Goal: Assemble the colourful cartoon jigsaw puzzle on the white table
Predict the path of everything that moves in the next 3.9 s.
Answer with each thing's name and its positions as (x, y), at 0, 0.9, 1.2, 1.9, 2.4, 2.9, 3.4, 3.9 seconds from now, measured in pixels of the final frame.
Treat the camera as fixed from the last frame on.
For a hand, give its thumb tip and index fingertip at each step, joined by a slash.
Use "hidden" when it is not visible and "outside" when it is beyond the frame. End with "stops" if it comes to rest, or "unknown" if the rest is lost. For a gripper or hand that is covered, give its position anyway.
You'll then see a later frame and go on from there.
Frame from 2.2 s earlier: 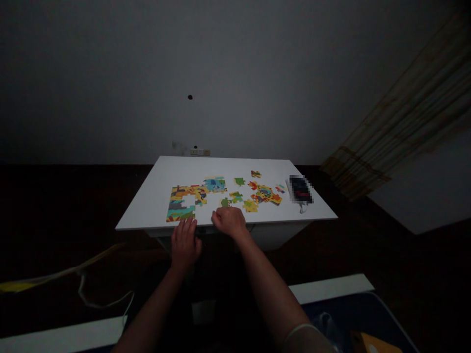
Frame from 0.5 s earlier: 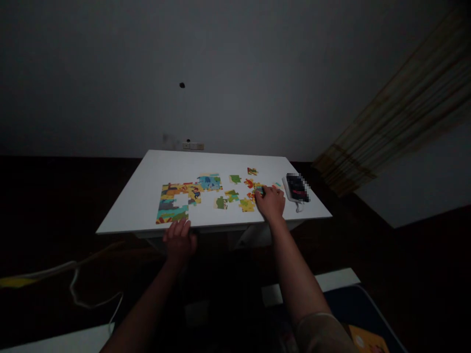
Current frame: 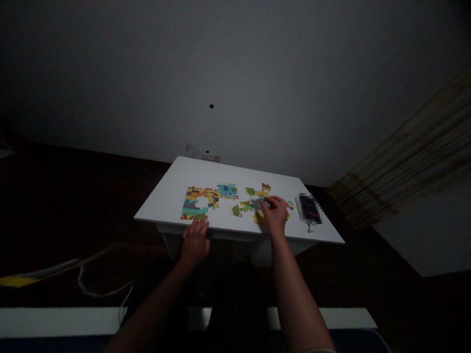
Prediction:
grey-blue jigsaw piece: (258, 203) (203, 203) stops
right hand: (260, 201)/(261, 199) (204, 204)/(201, 203) (204, 205)/(201, 203) (241, 212)/(237, 207) (277, 213)/(276, 208) (270, 214)/(273, 211) (275, 214)/(277, 211) (274, 214)/(274, 214)

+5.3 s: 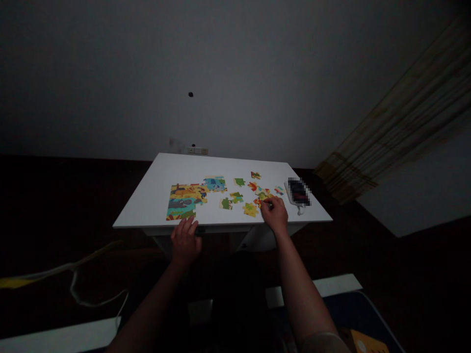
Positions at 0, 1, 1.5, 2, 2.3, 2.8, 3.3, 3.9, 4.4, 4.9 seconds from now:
yellow jigsaw piece: (251, 209) (239, 215) (234, 219) (196, 214) (197, 214) (197, 214) (197, 214) (208, 195) stops
orange and red jigsaw piece: (262, 201) (251, 205) stops
right hand: (263, 202)/(264, 203) (245, 227)/(238, 218) (240, 223)/(234, 217) (205, 220)/(196, 216) (204, 221)/(197, 215) (205, 220)/(197, 216) (205, 220)/(198, 216) (216, 202)/(208, 197) (213, 205)/(210, 200) (215, 204)/(214, 196)

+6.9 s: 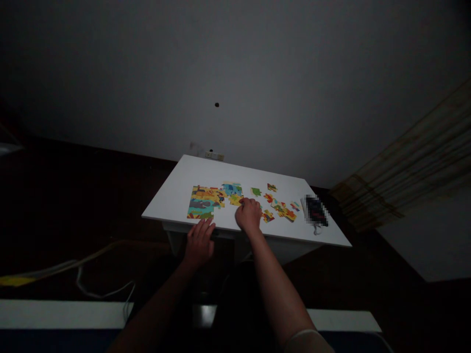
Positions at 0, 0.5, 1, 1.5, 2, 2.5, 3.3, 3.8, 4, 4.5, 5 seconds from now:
green and yellow jigsaw piece: (255, 206) (255, 206) (255, 206) (255, 206) (253, 205) (237, 204) (218, 213) stops
right hand: (242, 208)/(240, 202) (260, 208)/(255, 217) (245, 236)/(241, 225) (246, 236)/(241, 224) (254, 208)/(259, 206) (238, 205)/(238, 198) (222, 212)/(216, 209) (216, 216)/(215, 210) (216, 217)/(214, 211) (216, 220)/(211, 211) (235, 202)/(242, 199)

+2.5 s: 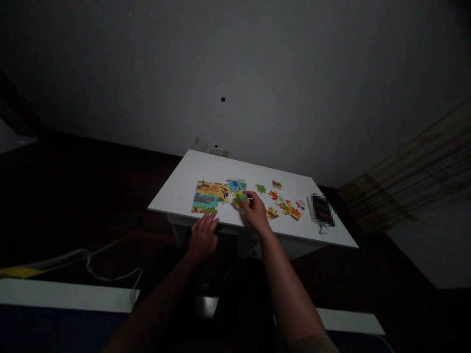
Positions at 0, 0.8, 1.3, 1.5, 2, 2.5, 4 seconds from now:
yellow jigsaw piece: (238, 195) (238, 195) (238, 195) (238, 195) (238, 195) (240, 196) (231, 208)
green and yellow jigsaw piece: (241, 200) (221, 208) stops
right hand: (242, 201)/(242, 194) (225, 208)/(219, 205) (220, 212)/(219, 206) (219, 212)/(218, 206) (220, 215)/(215, 206) (239, 198)/(246, 196) (233, 211)/(231, 210)

